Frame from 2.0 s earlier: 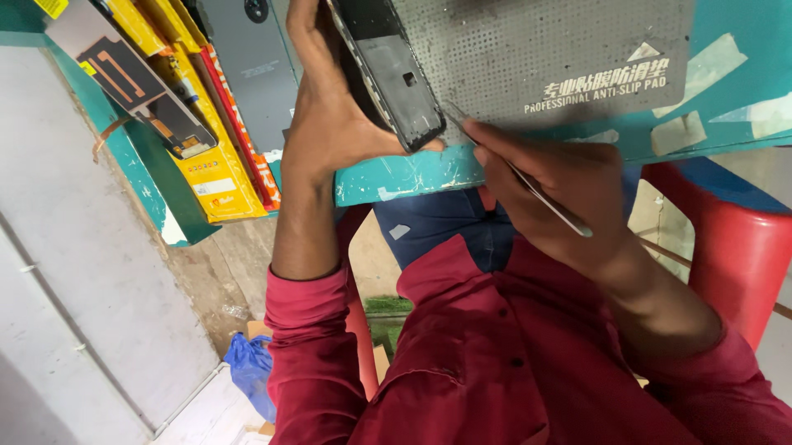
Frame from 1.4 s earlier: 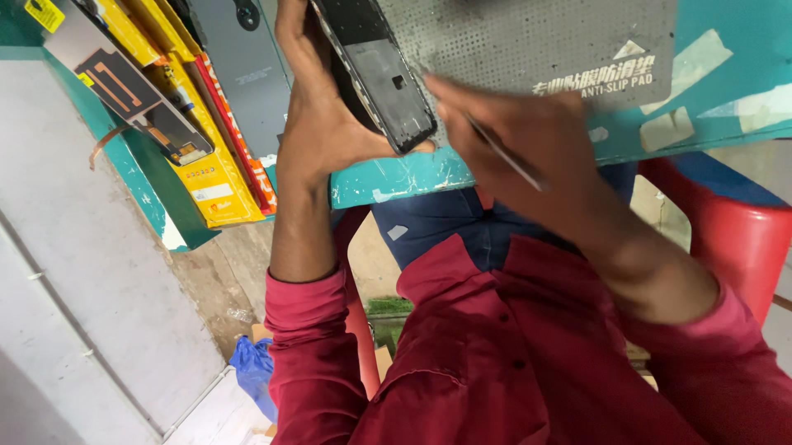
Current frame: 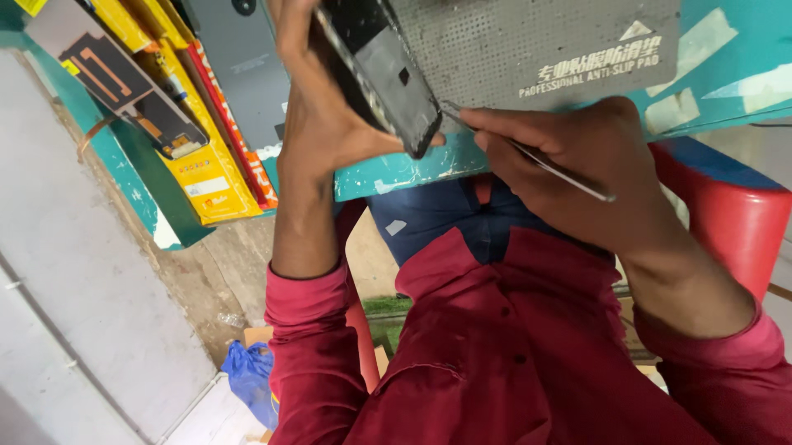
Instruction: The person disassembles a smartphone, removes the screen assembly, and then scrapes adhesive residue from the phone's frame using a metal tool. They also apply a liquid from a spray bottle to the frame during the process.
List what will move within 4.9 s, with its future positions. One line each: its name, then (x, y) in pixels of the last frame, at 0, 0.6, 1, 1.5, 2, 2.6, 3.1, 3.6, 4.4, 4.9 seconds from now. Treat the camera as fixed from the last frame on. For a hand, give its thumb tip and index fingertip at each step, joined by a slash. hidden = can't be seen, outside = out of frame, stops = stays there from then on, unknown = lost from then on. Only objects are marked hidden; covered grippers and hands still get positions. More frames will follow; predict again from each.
black smartphone frame: (375, 52) (363, 65) (377, 35) (374, 37) (370, 35) (372, 32) (373, 40) (376, 37) (372, 38) (365, 35)
metal tweezers: (528, 155) (531, 166) (493, 114) (477, 102) (466, 69) (498, 119) (515, 143) (530, 140) (519, 133) (466, 51)
left hand: (433, 136)/outside (433, 139)/(325, 38) (439, 132)/outside (441, 133)/outside (441, 137)/outside (441, 134)/outside (445, 136)/outside (445, 138)/outside (444, 143)/outside (444, 131)/outside
right hand: (484, 137)/(467, 114) (487, 146)/(472, 120) (453, 95)/(439, 58) (446, 96)/(427, 56) (437, 70)/(418, 38) (464, 105)/(444, 75) (471, 117)/(453, 95) (478, 118)/(461, 92) (471, 112)/(453, 87) (426, 41)/(407, 15)

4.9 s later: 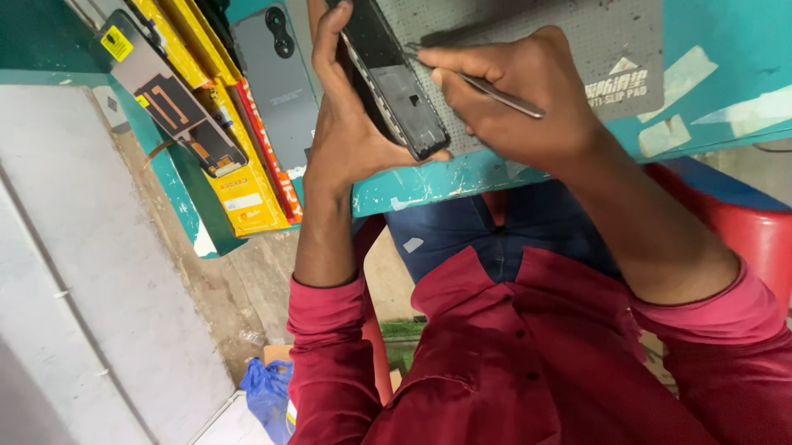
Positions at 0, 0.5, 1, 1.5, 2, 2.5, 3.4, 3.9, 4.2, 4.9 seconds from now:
black smartphone frame: (390, 68) (394, 72) (392, 73) (389, 72) (373, 56) (390, 69) stops
metal tweezers: (474, 82) (480, 82) (470, 72) (461, 59) (439, 0) outside outside outside outside outside
left hand: (456, 151)/(334, 18) (458, 159)/(339, 19) (456, 161)/(339, 23) (456, 159)/(335, 18) (444, 155)/(322, 3) (452, 166)/(341, 9) (447, 170)/(359, 12) stops
right hand: (440, 73)/(425, 52) (439, 72)/(432, 45) (429, 65)/(422, 35) (422, 49)/(410, 24) (408, 4)/outside outside outside outside outside outside

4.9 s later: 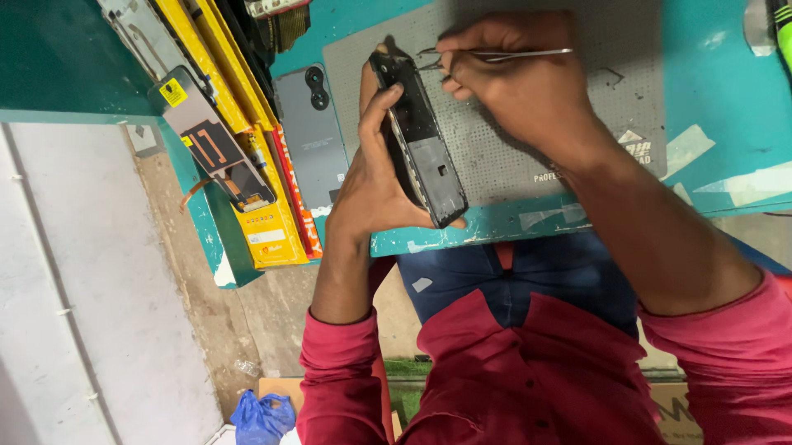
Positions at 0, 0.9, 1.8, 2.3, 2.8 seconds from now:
metal tweezers: (495, 56) (497, 68) (506, 92) (564, 64) (560, 114)
right hand: (448, 47)/(438, 38) (447, 72)/(438, 59) (452, 99)/(446, 83) (501, 79)/(490, 69) (514, 110)/(507, 76)

